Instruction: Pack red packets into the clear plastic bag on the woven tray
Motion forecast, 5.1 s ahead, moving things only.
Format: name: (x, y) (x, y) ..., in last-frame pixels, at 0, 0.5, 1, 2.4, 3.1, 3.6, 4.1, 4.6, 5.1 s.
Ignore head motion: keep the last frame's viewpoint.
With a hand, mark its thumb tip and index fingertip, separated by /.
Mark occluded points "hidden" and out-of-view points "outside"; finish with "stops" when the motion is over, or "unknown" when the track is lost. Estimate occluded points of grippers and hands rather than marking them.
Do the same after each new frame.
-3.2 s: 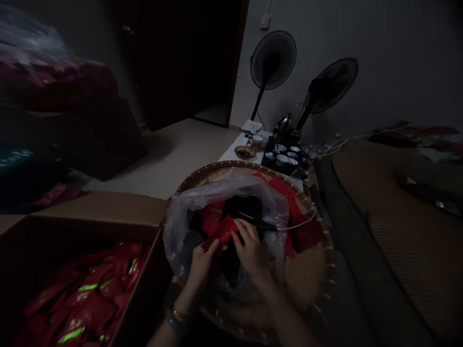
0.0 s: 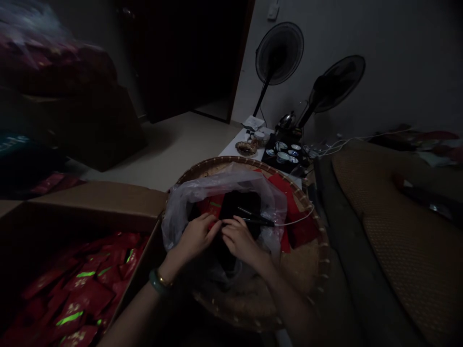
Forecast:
red foil packet with green stripe: (219, 225) (220, 232) (217, 234) (225, 227) (225, 230) (222, 227) (219, 224) stops
left hand: (219, 224)/(219, 227) (211, 234)/(217, 232) (201, 236)/(211, 234) (223, 233)/(228, 233) (224, 237)/(236, 230) unknown
right hand: (223, 236)/(217, 240) (234, 253)/(225, 236) (234, 249)/(226, 239) (234, 229)/(233, 218) (236, 239)/(227, 234) (235, 235)/(228, 229) (236, 237)/(226, 224) (240, 227)/(234, 224) (237, 236)/(234, 225)

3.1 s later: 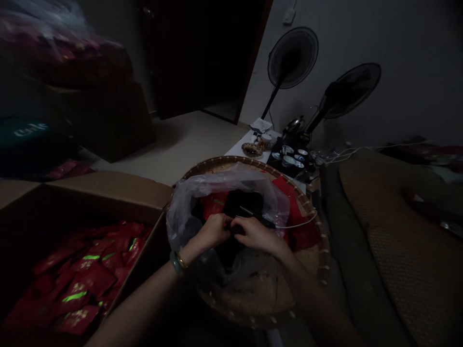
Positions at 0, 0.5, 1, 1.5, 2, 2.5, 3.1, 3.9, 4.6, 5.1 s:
red foil packet with green stripe: (226, 226) (224, 223) (221, 220) (223, 220) (222, 219) (226, 227) (231, 236) stops
right hand: (237, 235)/(229, 230) (236, 232)/(230, 225) (237, 234)/(229, 220) (242, 224)/(236, 220) (239, 233)/(236, 222) (238, 233)/(233, 231) (238, 239)/(238, 243) (241, 238)/(239, 233) (238, 243)/(238, 238) (238, 240)/(235, 238)

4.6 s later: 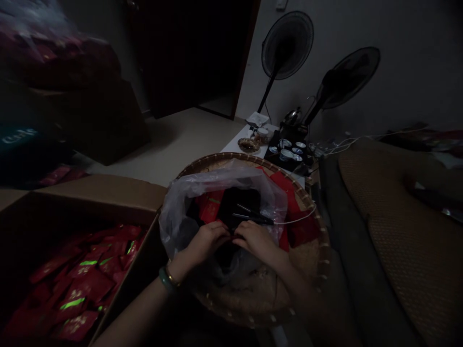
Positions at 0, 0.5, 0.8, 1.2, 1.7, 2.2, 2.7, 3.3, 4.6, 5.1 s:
red foil packet with green stripe: (230, 234) (229, 233) (229, 233) (220, 229) (228, 235) (227, 240) (227, 243) (230, 236) (229, 244) (227, 229)
left hand: (229, 237)/(231, 238) (228, 237)/(230, 236) (228, 239)/(229, 242) (220, 228)/(226, 224) (232, 238)/(230, 242) (234, 224)/(228, 232) (232, 222)/(226, 231) (233, 218)/(225, 229) (240, 235)/(238, 236) (236, 223)/(234, 223)
right hand: (234, 243)/(235, 238) (235, 240)/(231, 238) (235, 242)/(232, 240) (238, 247)/(235, 247) (242, 239)/(240, 239) (230, 230)/(232, 225) (232, 224)/(233, 225) (225, 235)/(225, 231) (233, 223)/(234, 227) (247, 219)/(246, 204)

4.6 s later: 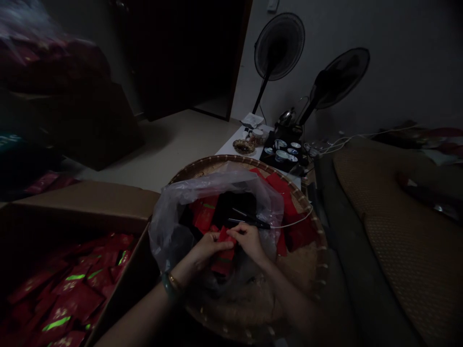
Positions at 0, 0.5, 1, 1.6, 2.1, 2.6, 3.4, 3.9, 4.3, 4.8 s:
red foil packet with green stripe: (224, 254) (220, 237) (231, 236) (232, 238) (232, 237) (233, 238) (224, 238) (205, 231) hidden hidden
red foil packet with green stripe: hidden hidden hidden hidden hidden hidden hidden hidden (210, 233) (216, 222)
left hand: (234, 244)/(232, 244) (230, 230)/(228, 230) (241, 231)/(239, 229) (243, 241)/(241, 236) (236, 224)/(239, 230) (238, 224)/(240, 230) (228, 224)/(230, 223) (187, 214)/(196, 211) (127, 222)/(146, 217) (216, 232)/(221, 228)
right hand: (227, 231)/(229, 234) (243, 224)/(242, 208) (244, 226)/(239, 212) (242, 222)/(239, 216) (243, 222)/(239, 214) (242, 221)/(239, 214) (231, 219)/(232, 222) (240, 216)/(232, 221) (212, 236)/(215, 231) (227, 225)/(222, 222)

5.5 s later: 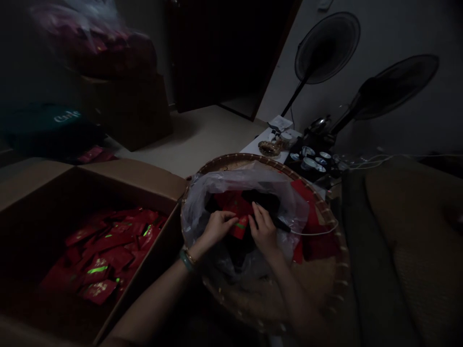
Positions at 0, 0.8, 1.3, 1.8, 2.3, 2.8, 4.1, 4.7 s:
red foil packet with green stripe: (239, 225) (242, 216) (245, 221) (245, 222) (239, 217) (240, 213) (240, 218) (240, 219)
left hand: (238, 219)/(240, 220) (233, 217)/(234, 216) (235, 217)/(235, 216) (242, 233)/(249, 212) (240, 224)/(239, 210) (238, 219)/(238, 208) (237, 225)/(239, 214) (237, 226)/(239, 214)
right hand: (252, 218)/(251, 203) (254, 214)/(253, 218) (255, 219)/(249, 217) (253, 220)/(245, 220) (247, 236)/(248, 223) (241, 251)/(237, 231) (261, 227)/(258, 223) (263, 228)/(260, 224)

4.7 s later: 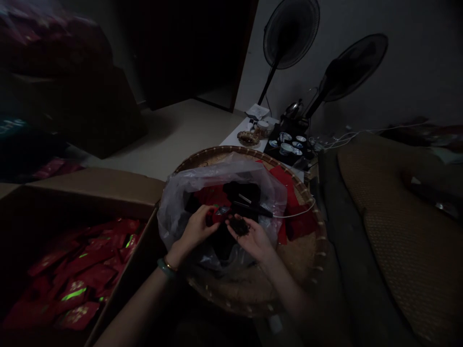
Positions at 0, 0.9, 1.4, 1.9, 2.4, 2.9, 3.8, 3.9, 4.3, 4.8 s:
red foil packet with green stripe: (219, 215) (221, 220) (219, 220) (219, 220) (217, 218) (217, 219) (215, 222) (215, 221) (225, 220) (229, 222)
handful of dark tea leaves: (239, 227) (237, 218) (233, 215) (231, 218) (228, 217) hidden hidden hidden hidden hidden
left hand: (217, 222)/(218, 210) (219, 229)/(222, 215) (218, 229)/(221, 215) (219, 230)/(221, 215) (218, 227)/(218, 215) (219, 227)/(218, 213) (224, 232)/(219, 221) (224, 232)/(218, 220) (228, 237)/(222, 226) (232, 234)/(230, 230)
right hand: (242, 219)/(239, 216) (239, 225)/(227, 215) (236, 222)/(224, 212) (233, 223)/(223, 220) (233, 219)/(227, 215) (228, 214)/(219, 203) (234, 220)/(233, 220) (236, 221)/(236, 218) (231, 220)/(234, 224) (229, 229)/(231, 226)

